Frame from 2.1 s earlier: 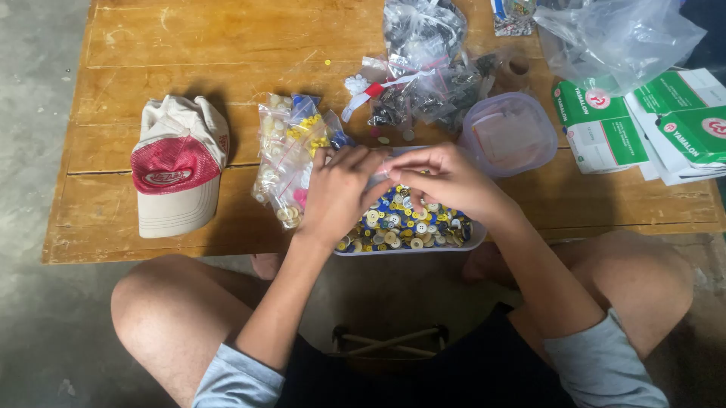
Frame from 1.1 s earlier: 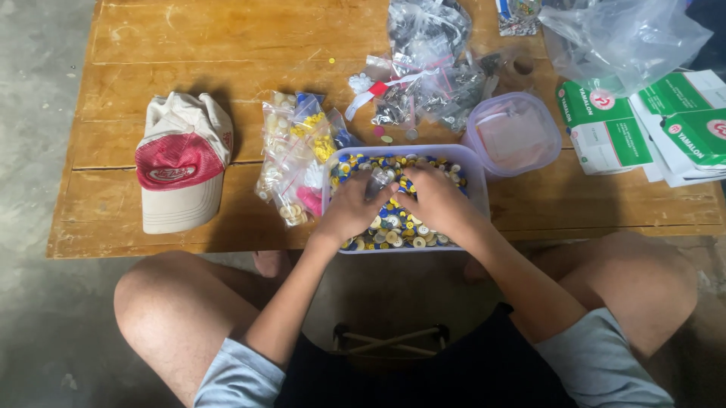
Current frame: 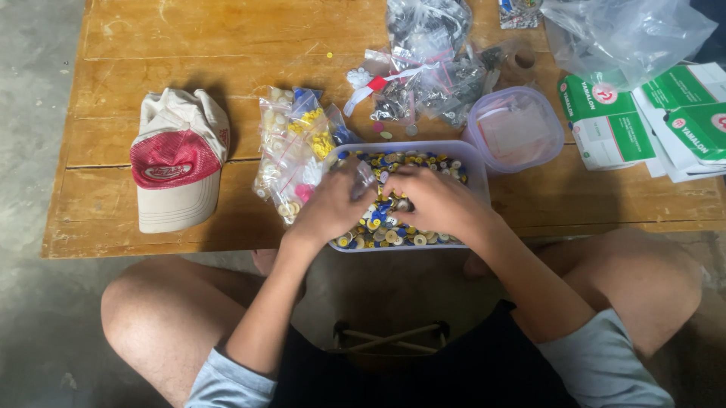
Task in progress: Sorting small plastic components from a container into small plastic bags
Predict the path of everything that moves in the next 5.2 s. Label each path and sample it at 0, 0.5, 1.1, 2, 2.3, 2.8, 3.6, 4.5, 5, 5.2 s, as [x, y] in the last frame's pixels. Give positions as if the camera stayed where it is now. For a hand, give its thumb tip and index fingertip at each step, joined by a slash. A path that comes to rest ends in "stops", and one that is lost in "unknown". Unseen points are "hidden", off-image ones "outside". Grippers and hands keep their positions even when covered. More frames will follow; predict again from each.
small clear zip bag: [363, 178] [368, 186] [368, 181] [361, 169] [367, 179] [374, 170] [377, 178] [383, 176] [361, 177] [359, 175]
white plastic button: hidden hidden [392, 209] [417, 180] [420, 182] [426, 183] hidden [385, 177] hidden hidden
left hand: [383, 188]/[372, 183] [364, 209]/[372, 183] [359, 198]/[366, 170] [366, 181]/[380, 161] [356, 190]/[374, 167] [367, 188]/[377, 163] [413, 197]/[392, 178] [413, 189]/[395, 167] [356, 121]/[380, 152] [341, 115]/[382, 147]
right hand: [399, 210]/[391, 195] [413, 192]/[402, 203] [400, 206]/[394, 204] [409, 164]/[394, 165] [414, 173]/[402, 192] [415, 161]/[400, 162] [430, 167]/[412, 157] [401, 173]/[383, 151] [427, 220]/[430, 211] [428, 211]/[425, 208]

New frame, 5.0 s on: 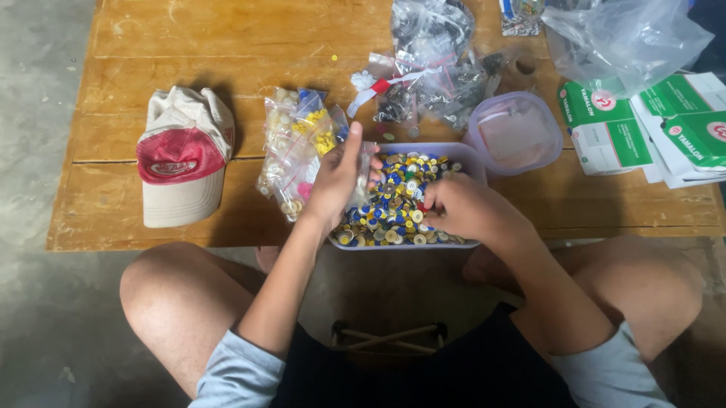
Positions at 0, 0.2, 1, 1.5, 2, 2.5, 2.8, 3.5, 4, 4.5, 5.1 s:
small clear zip bag: [361, 177] [359, 175] [387, 175] [374, 185] [363, 183] [403, 201] [385, 184] [358, 167] [371, 170] [359, 161] [362, 159]
white plastic button: hidden hidden [416, 219] [416, 219] [416, 219] [414, 201] [408, 187] hidden hidden hidden hidden
white plastic button: hidden hidden hidden hidden hidden hidden hidden hidden hidden [391, 167] [401, 151]
left hand: [356, 122]/[379, 153] [342, 116]/[381, 147] [387, 143]/[402, 183] [379, 139]/[407, 167] [365, 127]/[389, 157] [416, 217]/[416, 204] [409, 195]/[404, 184] [370, 171]/[374, 165] [377, 175]/[378, 168] [386, 168]/[385, 154] [396, 157]/[389, 152]
right hand: [425, 219]/[427, 211] [426, 211]/[423, 208] [400, 163]/[396, 161] [400, 157]/[379, 147] [422, 239]/[417, 212] [419, 203]/[416, 196] [414, 191]/[409, 180] [403, 214]/[400, 211] [412, 185]/[409, 184] [398, 172]/[395, 155] [407, 156]/[402, 148]

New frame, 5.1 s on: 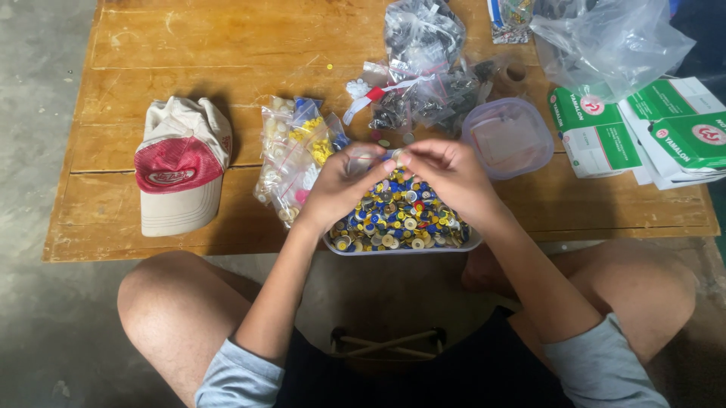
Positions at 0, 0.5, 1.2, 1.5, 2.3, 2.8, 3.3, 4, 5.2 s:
small clear zip bag: [360, 164] [373, 178] [341, 166] [347, 174] [327, 176] [322, 174] [349, 196] [352, 190] [338, 187]
white plastic button: hidden hidden hidden hidden [398, 181] [393, 177] [387, 183] [372, 176] [352, 163]
left hand: [394, 162]/[387, 157] [398, 163]/[403, 184] [361, 130]/[352, 145] [356, 180]/[356, 173] [336, 207]/[344, 202] [326, 205]/[332, 204] [349, 197]/[354, 190] [383, 187]/[380, 171] [357, 175]/[355, 161]
right hand: [404, 161]/[399, 154] [388, 170]/[387, 166] [371, 190]/[372, 183] [380, 188]/[377, 187] [399, 188]/[393, 177] [400, 182]/[393, 175] [397, 184]/[387, 180] [388, 181]/[384, 170] [358, 209]/[353, 205]

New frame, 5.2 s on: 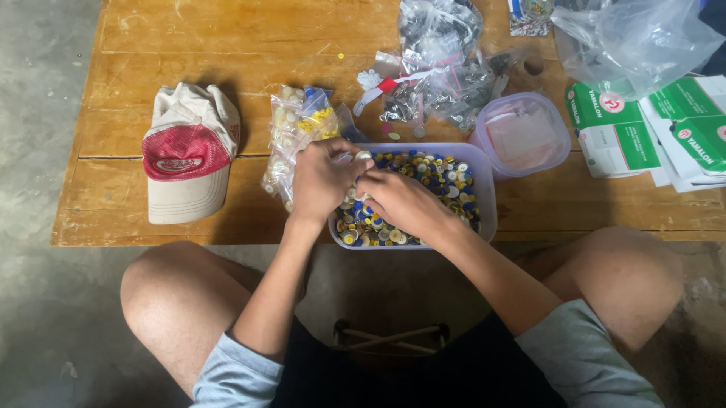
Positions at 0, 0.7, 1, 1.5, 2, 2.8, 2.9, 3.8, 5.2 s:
small clear zip bag: [347, 179] [350, 178] [349, 169] [360, 171] [368, 176] [379, 177] [381, 179] [387, 185] [342, 177]
white plastic button: [363, 155] [362, 159] [370, 157] [383, 173] [391, 175] [391, 175] [395, 180] hidden hidden
white plastic button: hidden hidden [387, 165] [401, 172] [406, 173] hidden hidden hidden hidden
left hand: [367, 167]/[365, 154] [365, 170]/[363, 158] [379, 163]/[376, 151] [396, 188]/[387, 157] [393, 197]/[383, 125] [406, 200]/[400, 174] [404, 202]/[399, 175] [419, 205]/[407, 190] [352, 117]/[367, 143]
right hand: [367, 203]/[362, 198] [369, 197]/[362, 191] [391, 173]/[388, 161] [395, 184]/[387, 166] [397, 182]/[390, 166] [403, 175]/[387, 164] [397, 183]/[383, 176] [401, 187]/[397, 179] [403, 169]/[394, 168]

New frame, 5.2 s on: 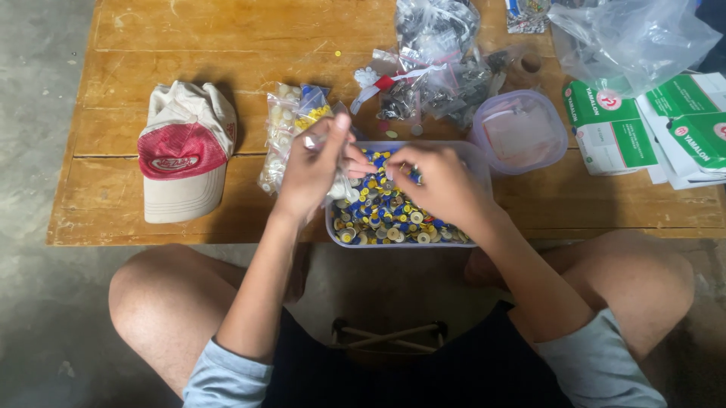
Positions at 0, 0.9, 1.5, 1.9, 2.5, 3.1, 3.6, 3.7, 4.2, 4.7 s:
small clear zip bag: [338, 176] [351, 166] [361, 160] [343, 159] [350, 176] [363, 157] [367, 154] stops
white plastic button: hidden [379, 165] [396, 144] hidden hidden hidden hidden hidden hidden hidden
left hand: [347, 115]/[364, 142] [381, 176]/[359, 142] [393, 173]/[382, 129] [330, 109]/[364, 127] [367, 126]/[369, 183] [368, 158]/[357, 149] [367, 156]/[357, 146] [366, 158]/[357, 147] [370, 162]/[361, 148] [376, 163]/[374, 148]
right hand: [399, 168]/[391, 166] [394, 163]/[389, 164] [399, 146]/[393, 143] [371, 185]/[363, 176] [376, 144]/[367, 136] [384, 174]/[375, 170] [383, 178]/[369, 168] [374, 183]/[363, 169] [377, 184]/[367, 176] [387, 177]/[384, 170]

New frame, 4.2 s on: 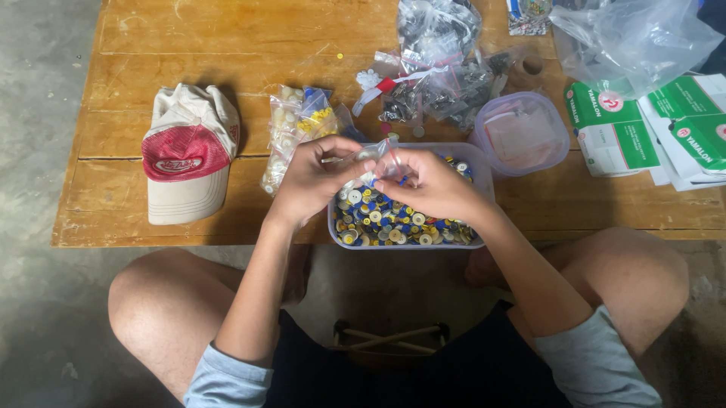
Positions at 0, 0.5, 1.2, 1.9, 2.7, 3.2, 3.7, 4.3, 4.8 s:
small clear zip bag: [373, 161] [375, 157] [348, 146] [344, 138] [385, 141] [379, 135] [395, 137] [387, 161] [391, 163]
white plastic button: hidden hidden hidden hidden [413, 139] [410, 135] [427, 118] [404, 156] [402, 157]
white plastic button: hidden hidden hidden hidden hidden [425, 135] [444, 119] [415, 154] hidden
left hand: [372, 164]/[363, 150] [379, 165]/[376, 150] [357, 152]/[361, 144] [347, 137]/[354, 120] [392, 131]/[404, 143] [409, 144]/[410, 128] [414, 130]/[424, 124] [413, 172]/[404, 164] [418, 179]/[408, 162]
right hand: [379, 186]/[370, 178] [389, 179]/[387, 172] [389, 177]/[388, 165] [344, 199]/[340, 196] [420, 147]/[406, 125] [424, 144]/[414, 126] [443, 127]/[430, 108] [420, 155]/[397, 145] [417, 161]/[401, 138]

